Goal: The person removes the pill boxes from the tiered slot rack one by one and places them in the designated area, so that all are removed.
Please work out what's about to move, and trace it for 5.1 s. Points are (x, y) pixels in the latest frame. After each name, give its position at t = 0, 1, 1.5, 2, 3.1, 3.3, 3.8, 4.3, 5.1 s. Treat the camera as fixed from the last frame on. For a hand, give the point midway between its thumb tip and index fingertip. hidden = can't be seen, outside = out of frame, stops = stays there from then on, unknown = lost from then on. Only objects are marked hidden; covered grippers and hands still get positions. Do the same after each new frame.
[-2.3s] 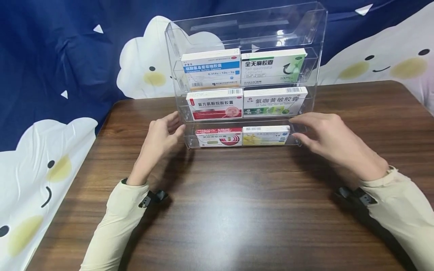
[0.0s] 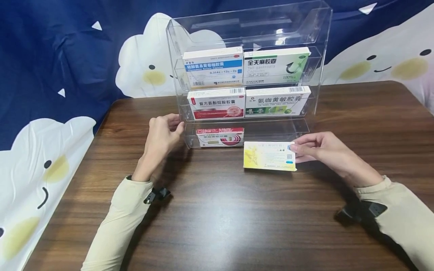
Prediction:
right hand: (296, 148) (281, 165) (278, 165) (278, 161) (248, 133) (246, 134) (246, 134) (247, 133) (252, 131)

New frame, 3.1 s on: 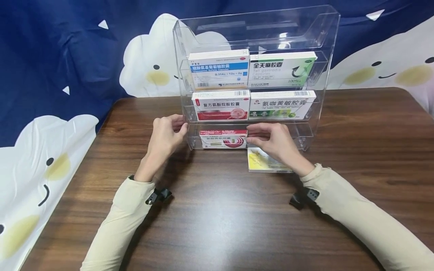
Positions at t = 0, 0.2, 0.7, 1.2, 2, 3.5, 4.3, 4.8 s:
white pill box with pink arc: (223, 139) (224, 139) (223, 138) (224, 138) (225, 137) (221, 156) (221, 159) (225, 158)
right hand: (251, 135) (250, 136) (249, 136) (251, 136) (255, 133) (246, 149) (226, 167) (231, 167)

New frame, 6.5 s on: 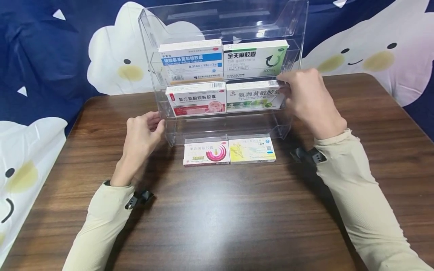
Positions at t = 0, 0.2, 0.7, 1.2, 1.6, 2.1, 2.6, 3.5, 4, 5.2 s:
white pill box with green picture band: (256, 96) (257, 92) (268, 74) (285, 62) (289, 58) (291, 63) (288, 99) (270, 139) (266, 169) (262, 178)
right hand: (290, 91) (294, 85) (307, 70) (324, 66) (328, 67) (331, 74) (324, 91) (302, 127) (293, 154) (272, 184)

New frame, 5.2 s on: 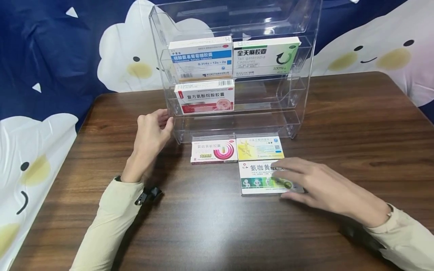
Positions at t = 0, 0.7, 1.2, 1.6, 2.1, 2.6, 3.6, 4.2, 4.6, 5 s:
red and white pill box: (205, 96) (205, 96) (205, 96) (205, 96) (205, 97) (203, 95) (216, 84) (228, 102) (226, 126) (225, 142)
right hand: (280, 184) (279, 185) (268, 135) (246, 96) (235, 96) (233, 97) (248, 83) (260, 103) (258, 124) (256, 139)

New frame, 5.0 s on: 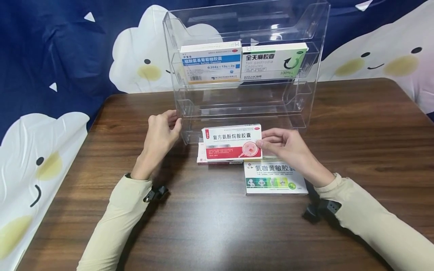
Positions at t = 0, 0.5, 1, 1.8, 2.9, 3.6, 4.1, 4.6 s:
red and white pill box: (232, 143) (229, 153) (222, 170) (214, 190) (217, 181) (217, 178) stops
right hand: (262, 141) (258, 149) (250, 161) (217, 202) (221, 188) (221, 186) (220, 186) (242, 134)

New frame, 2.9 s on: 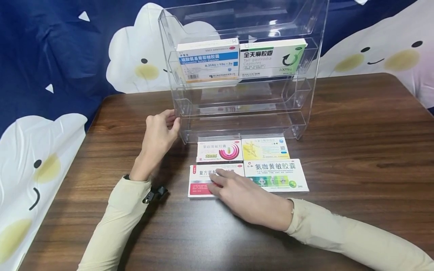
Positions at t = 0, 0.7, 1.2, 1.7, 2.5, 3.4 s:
right hand: (221, 188) (221, 186) (220, 186) (241, 133) (312, 43) (304, 44)

